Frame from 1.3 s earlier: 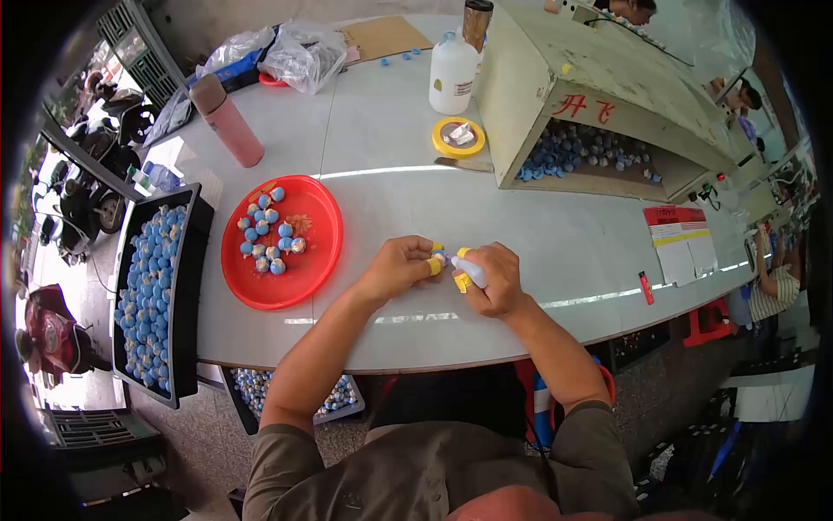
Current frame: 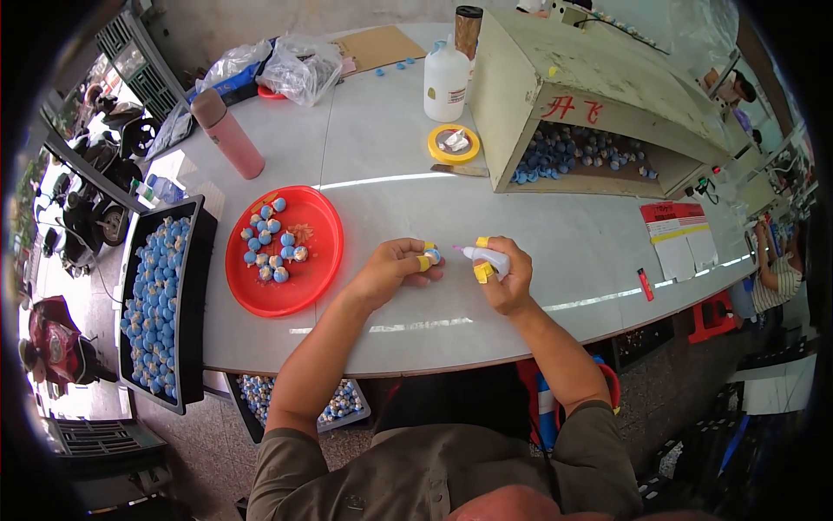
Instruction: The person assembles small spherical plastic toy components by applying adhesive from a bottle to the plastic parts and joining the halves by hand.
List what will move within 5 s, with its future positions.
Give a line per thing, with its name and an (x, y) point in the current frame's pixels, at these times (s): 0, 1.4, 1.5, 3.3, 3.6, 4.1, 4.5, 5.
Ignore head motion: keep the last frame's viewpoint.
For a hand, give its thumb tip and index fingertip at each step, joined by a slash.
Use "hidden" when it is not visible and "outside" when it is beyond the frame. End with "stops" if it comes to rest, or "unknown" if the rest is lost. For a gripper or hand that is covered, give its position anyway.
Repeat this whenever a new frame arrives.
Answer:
small white glue bottle: (488, 259) (615, 245) stops
left hand: (433, 256)/(437, 252) (424, 253)/(422, 244) (425, 252)/(423, 243) (425, 240)/(428, 232) (425, 242)/(429, 236) (424, 238)/(430, 238) (424, 241)/(428, 242) (430, 246)/(432, 250)
right hand: (479, 262)/(484, 248) (560, 183)/(561, 167) (561, 185)/(563, 168) (441, 248)/(442, 230) (439, 250)/(443, 234) (438, 237)/(437, 238) (432, 236)/(436, 246) (440, 241)/(446, 252)

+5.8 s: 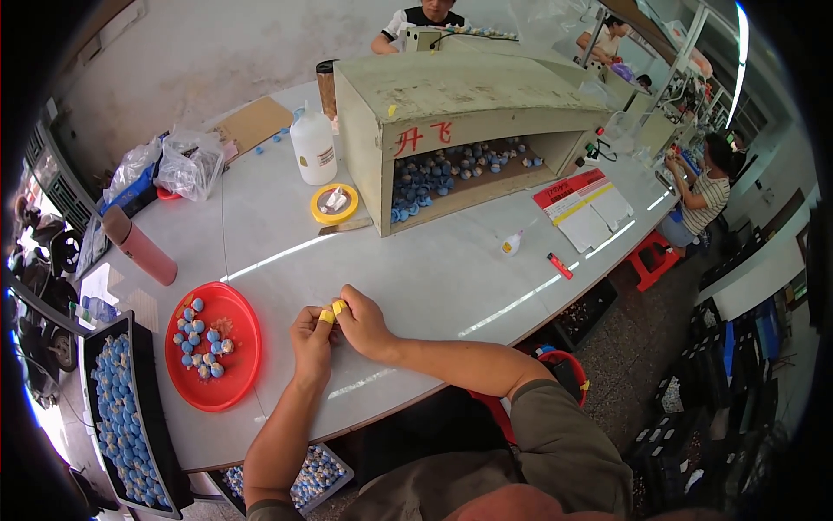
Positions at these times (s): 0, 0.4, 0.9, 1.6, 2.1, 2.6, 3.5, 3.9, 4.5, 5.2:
blue and white toy ball: (329, 304) (322, 300) (335, 298) (337, 309) (337, 309) (330, 306) hidden hidden (217, 341) (217, 341)
blue plastic half shell: hidden (325, 298) (337, 298) (337, 307) (339, 309) (331, 306) hidden hidden (217, 341) (217, 341)
left hand: (329, 309)/(334, 313) (319, 298)/(319, 300) (329, 299)/(333, 294) (333, 307)/(338, 305) (331, 304)/(337, 306) (322, 298)/(330, 300) (229, 337)/(220, 329) (244, 340)/(229, 320) (293, 333)/(286, 321) (343, 306)/(356, 307)
right hand: (340, 302)/(345, 306) (338, 291)/(341, 293) (343, 294)/(338, 290) (344, 306)/(344, 303) (344, 301)/(342, 302) (340, 299)/(338, 303) (432, 204)/(433, 187) (401, 177)/(406, 158) (401, 171)/(407, 151) (362, 321)/(347, 295)

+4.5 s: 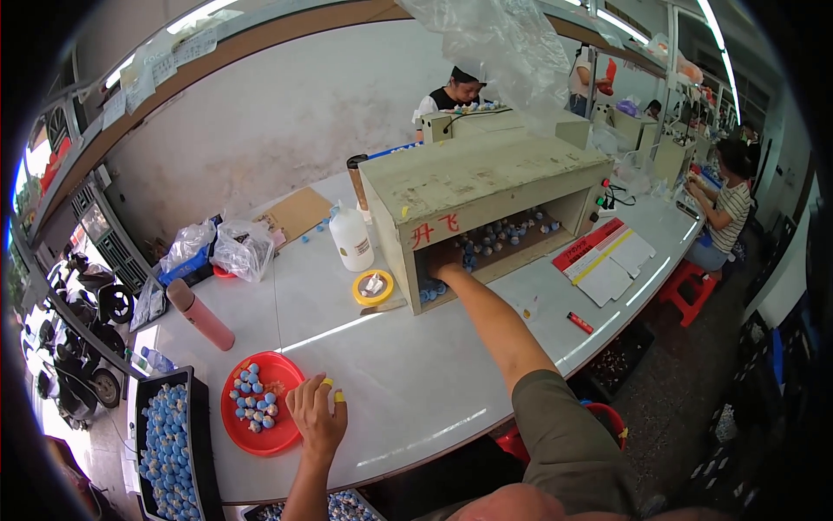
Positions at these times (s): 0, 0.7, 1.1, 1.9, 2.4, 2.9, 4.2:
small white glue bottle: (531, 309) (531, 309) (531, 309) (406, 335) (409, 370) hidden (399, 384)
left hand: (335, 395)/(329, 385) (380, 374)/(392, 375) (377, 379)/(380, 371) (375, 384)/(376, 374) (386, 382)/(389, 374) (389, 387)/(392, 377) (384, 379)/(387, 374)
right hand: (429, 253)/(433, 233) (397, 387)/(382, 364) (437, 367)/(438, 344) (408, 346)/(409, 331) (406, 373)/(406, 363) unknown

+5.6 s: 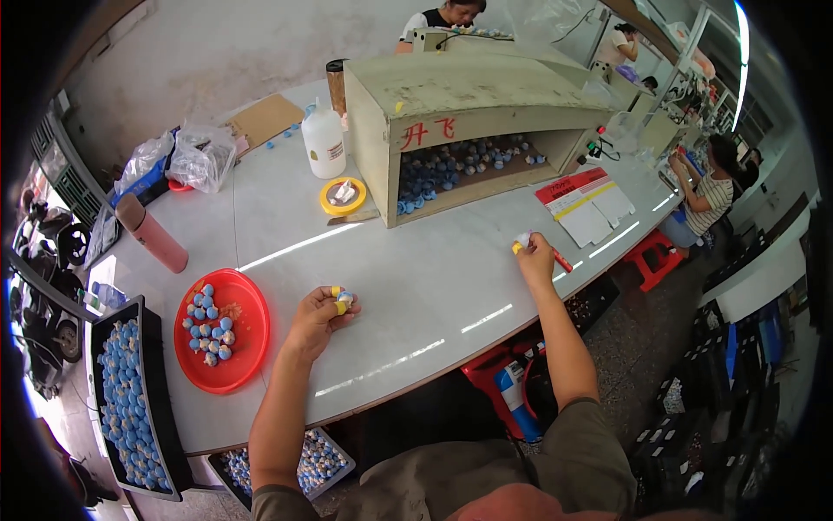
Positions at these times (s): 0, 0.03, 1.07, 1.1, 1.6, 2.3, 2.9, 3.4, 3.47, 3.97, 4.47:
blue plastic half shell: hidden hidden hidden hidden (354, 282) (357, 281) (356, 286) (357, 289) (358, 290) (356, 290) (342, 298)
right hand: (514, 247)/(525, 240) (515, 246)/(526, 240) (446, 198)/(444, 187) (446, 198)/(445, 188) (361, 282)/(352, 268) (363, 284)/(355, 271) (366, 290)/(359, 276) (369, 293)/(356, 278) (369, 292)/(357, 279) (363, 292)/(354, 280) (344, 294)/(353, 295)

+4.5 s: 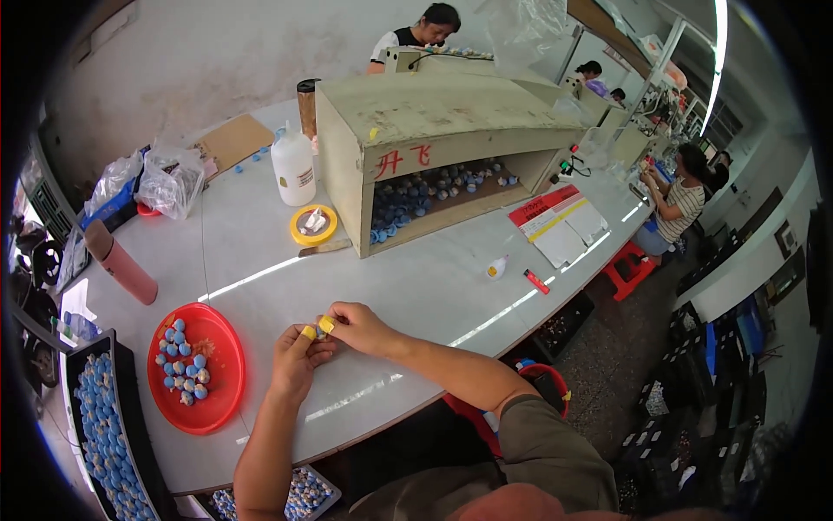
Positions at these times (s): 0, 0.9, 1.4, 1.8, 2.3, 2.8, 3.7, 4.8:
blue and white toy ball: (319, 332) hidden hidden (324, 325) (329, 321) (334, 328) (326, 329) (222, 367)
blue plastic half shell: (320, 331) hidden hidden hidden (330, 321) (335, 328) (326, 328) (222, 367)
left hand: (311, 324)/(321, 329) (320, 325)/(327, 329) (322, 324)/(329, 328) (318, 319)/(324, 321) (318, 321)/(321, 315) (329, 329)/(331, 326) (317, 322)/(323, 320) (232, 357)/(213, 339)
right hand: (322, 326)/(332, 326) (330, 323)/(339, 327) (333, 321)/(342, 327) (333, 315)/(339, 321) (338, 317)/(333, 316) (341, 325)/(339, 323) (331, 318)/(330, 324) (441, 197)/(440, 185)

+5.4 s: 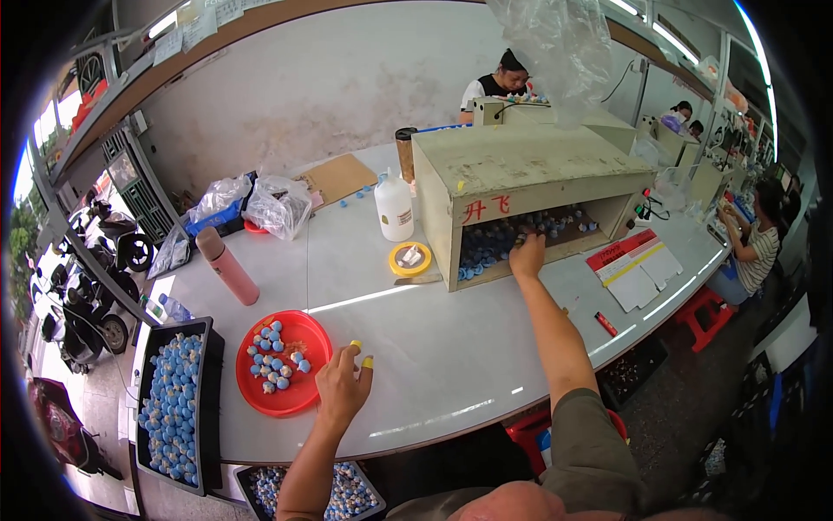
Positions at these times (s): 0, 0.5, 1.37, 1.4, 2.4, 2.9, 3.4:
small white glue bottle: (570, 308) (570, 308) (556, 304) (549, 303) (439, 355) (436, 358) (435, 361)
blue and white toy ball: hidden (424, 340) (410, 357) (410, 356) (415, 361) (415, 361) (412, 355)
left hand: (371, 360)/(361, 347) (418, 338)/(425, 338) (411, 354)/(413, 347) (409, 355)/(412, 348) (415, 362)/(418, 354) (414, 361)/(418, 354) (411, 354)/(415, 351)
right hand: (521, 246)/(525, 233) (432, 342)/(437, 328) (549, 307)/(562, 297) (541, 306)/(553, 296) (435, 357)/(434, 346) (432, 361)/(431, 348) (432, 363)/(431, 351)

